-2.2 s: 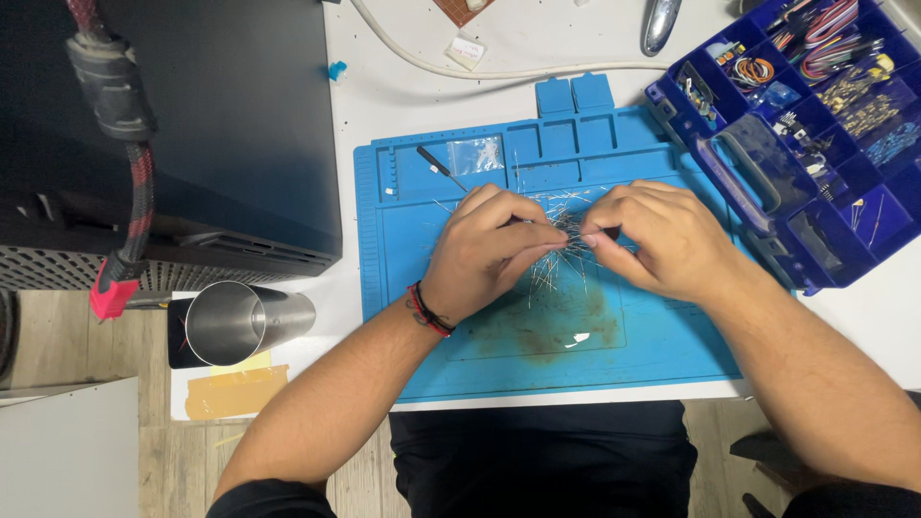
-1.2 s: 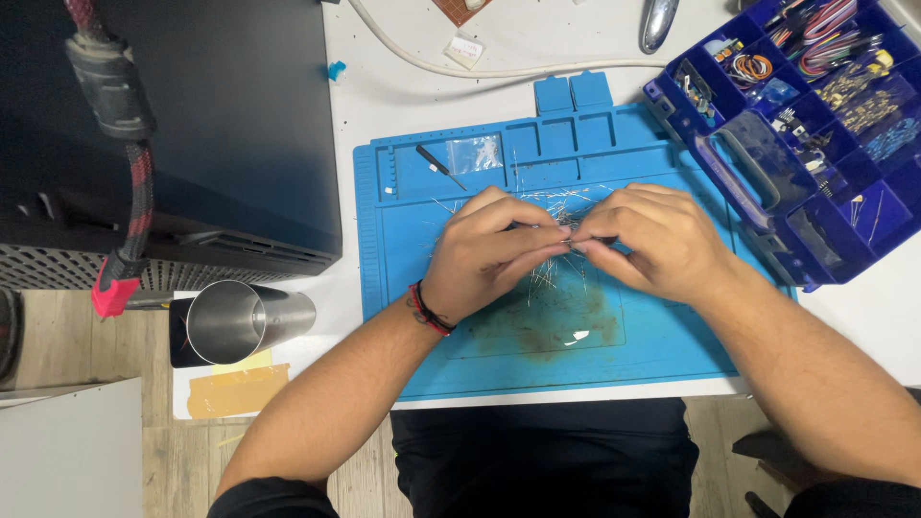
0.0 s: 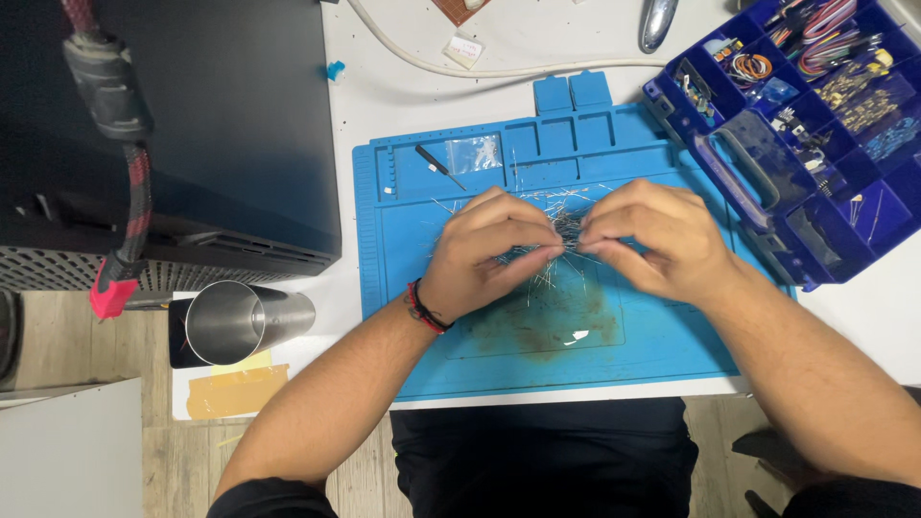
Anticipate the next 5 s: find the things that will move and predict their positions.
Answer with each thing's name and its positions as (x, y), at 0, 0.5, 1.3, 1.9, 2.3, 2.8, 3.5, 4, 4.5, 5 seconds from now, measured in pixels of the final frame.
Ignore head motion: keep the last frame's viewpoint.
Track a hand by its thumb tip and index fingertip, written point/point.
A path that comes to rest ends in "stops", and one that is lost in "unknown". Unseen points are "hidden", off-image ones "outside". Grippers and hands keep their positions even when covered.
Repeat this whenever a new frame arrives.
left hand: (560, 246)/(564, 245) (555, 240)/(560, 230) (514, 218)/(546, 207) (538, 239)/(534, 237) (544, 232)/(541, 232) (548, 233)/(551, 224) (552, 234)/(550, 233) (552, 234)/(559, 231) (553, 234)/(553, 233) (553, 234)/(562, 231)
right hand: (580, 239)/(580, 243) (815, 100)/(798, 102) outside (566, 238)/(575, 227) (566, 225)/(572, 224) (566, 220)/(568, 220) (565, 227)/(578, 227) (569, 233)/(574, 230) (571, 229)/(574, 226) (577, 222)/(583, 224)

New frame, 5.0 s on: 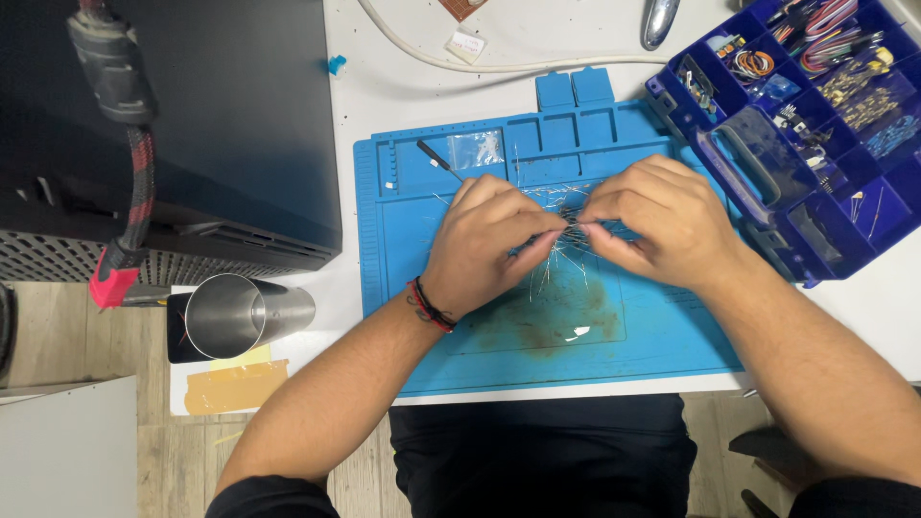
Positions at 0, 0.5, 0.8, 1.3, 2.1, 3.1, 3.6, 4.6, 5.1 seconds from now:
small diode with thin wire leads: (573, 224) (575, 231) (575, 228) (569, 221) (566, 235) (880, 70) hidden hidden hidden
left hand: (554, 229)/(564, 225) (557, 233)/(564, 230) (555, 230)/(561, 225) (556, 225)/(562, 220) (558, 231)/(556, 235) (547, 222)/(535, 167) (506, 213)/(526, 162) (444, 185)/(444, 129) (481, 202)/(516, 176)
right hand: (578, 216)/(584, 219) (577, 225)/(589, 226) (578, 221)/(588, 225) (570, 232)/(577, 215) (568, 232)/(573, 235) outside/(920, 46) (869, 54)/(875, 30) (525, 242)/(527, 228) (545, 217)/(542, 214)

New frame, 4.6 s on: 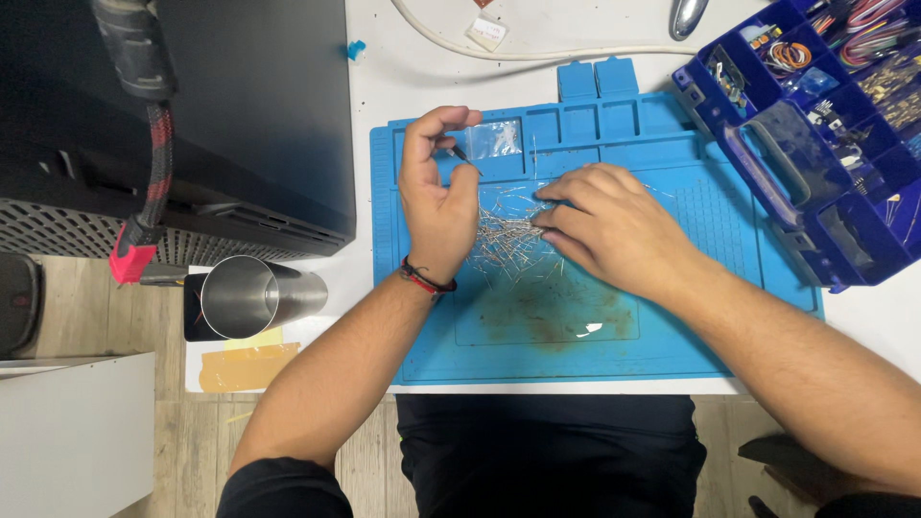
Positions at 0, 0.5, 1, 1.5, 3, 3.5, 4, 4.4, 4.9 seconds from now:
small diode with thin wire leads: hidden (553, 212) (576, 199) (574, 200) (576, 205) (577, 214) (580, 207) stops
left hand: (462, 174)/(466, 115) (499, 191)/(536, 165) (562, 205)/(571, 196) (565, 205)/(573, 197) (561, 207)/(569, 207) (565, 216)/(574, 215) stops
right hand: (542, 235)/(544, 221) (564, 209)/(561, 206) (581, 192)/(581, 193) (578, 197)/(579, 187) (582, 206)/(584, 194) (581, 209)/(582, 209) (600, 198)/(605, 191) (593, 207)/(596, 201) (606, 199)/(613, 173)

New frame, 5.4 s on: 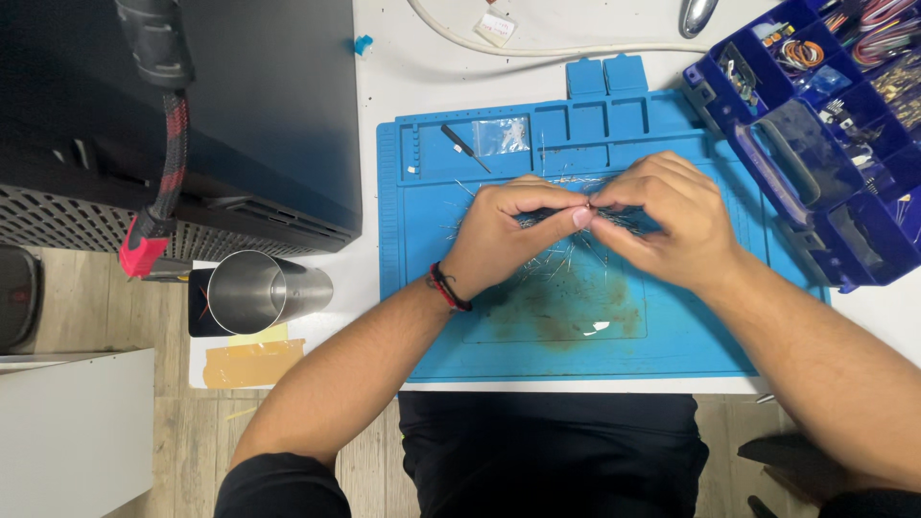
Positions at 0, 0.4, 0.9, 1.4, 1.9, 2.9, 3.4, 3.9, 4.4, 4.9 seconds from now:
small diode with thin wire leads: hidden hidden hidden hidden (570, 201) (580, 193) (590, 203) (595, 211) stops
left hand: (584, 216)/(593, 204) (579, 202)/(583, 186) (583, 210)/(589, 201) (570, 206)/(574, 207) (565, 202)/(568, 198) (575, 199)/(580, 193) (581, 211)/(588, 197) (588, 220)/(592, 207) (579, 215)/(592, 203) (581, 218)/(596, 210)
right hand: (583, 212)/(592, 205) (599, 190)/(603, 192) (591, 204)/(601, 210) (588, 207)/(599, 208) (601, 219)/(615, 217) outside/(912, 46) outside (644, 190)/(651, 163) (597, 215)/(597, 207) (599, 210)/(598, 213)

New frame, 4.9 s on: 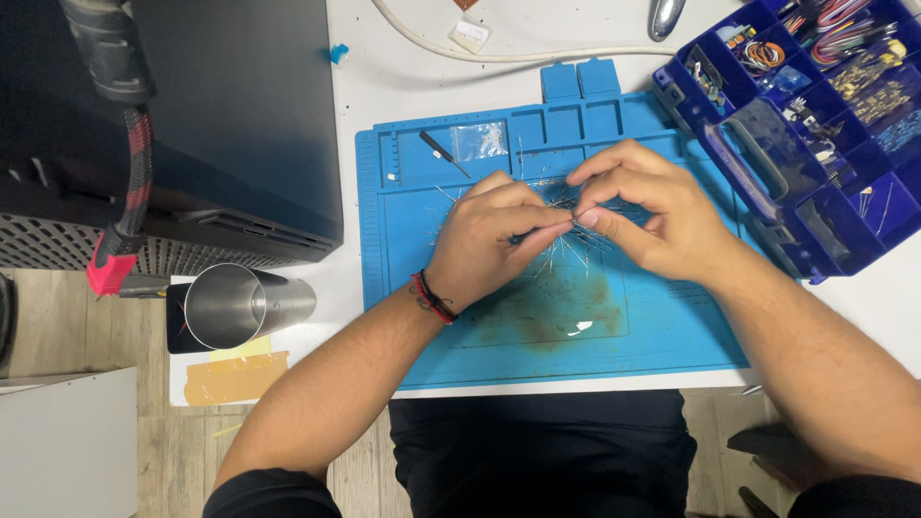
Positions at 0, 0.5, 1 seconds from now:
right hand: (578, 213)/(577, 216) (596, 198)/(598, 185) (556, 225)/(573, 204)

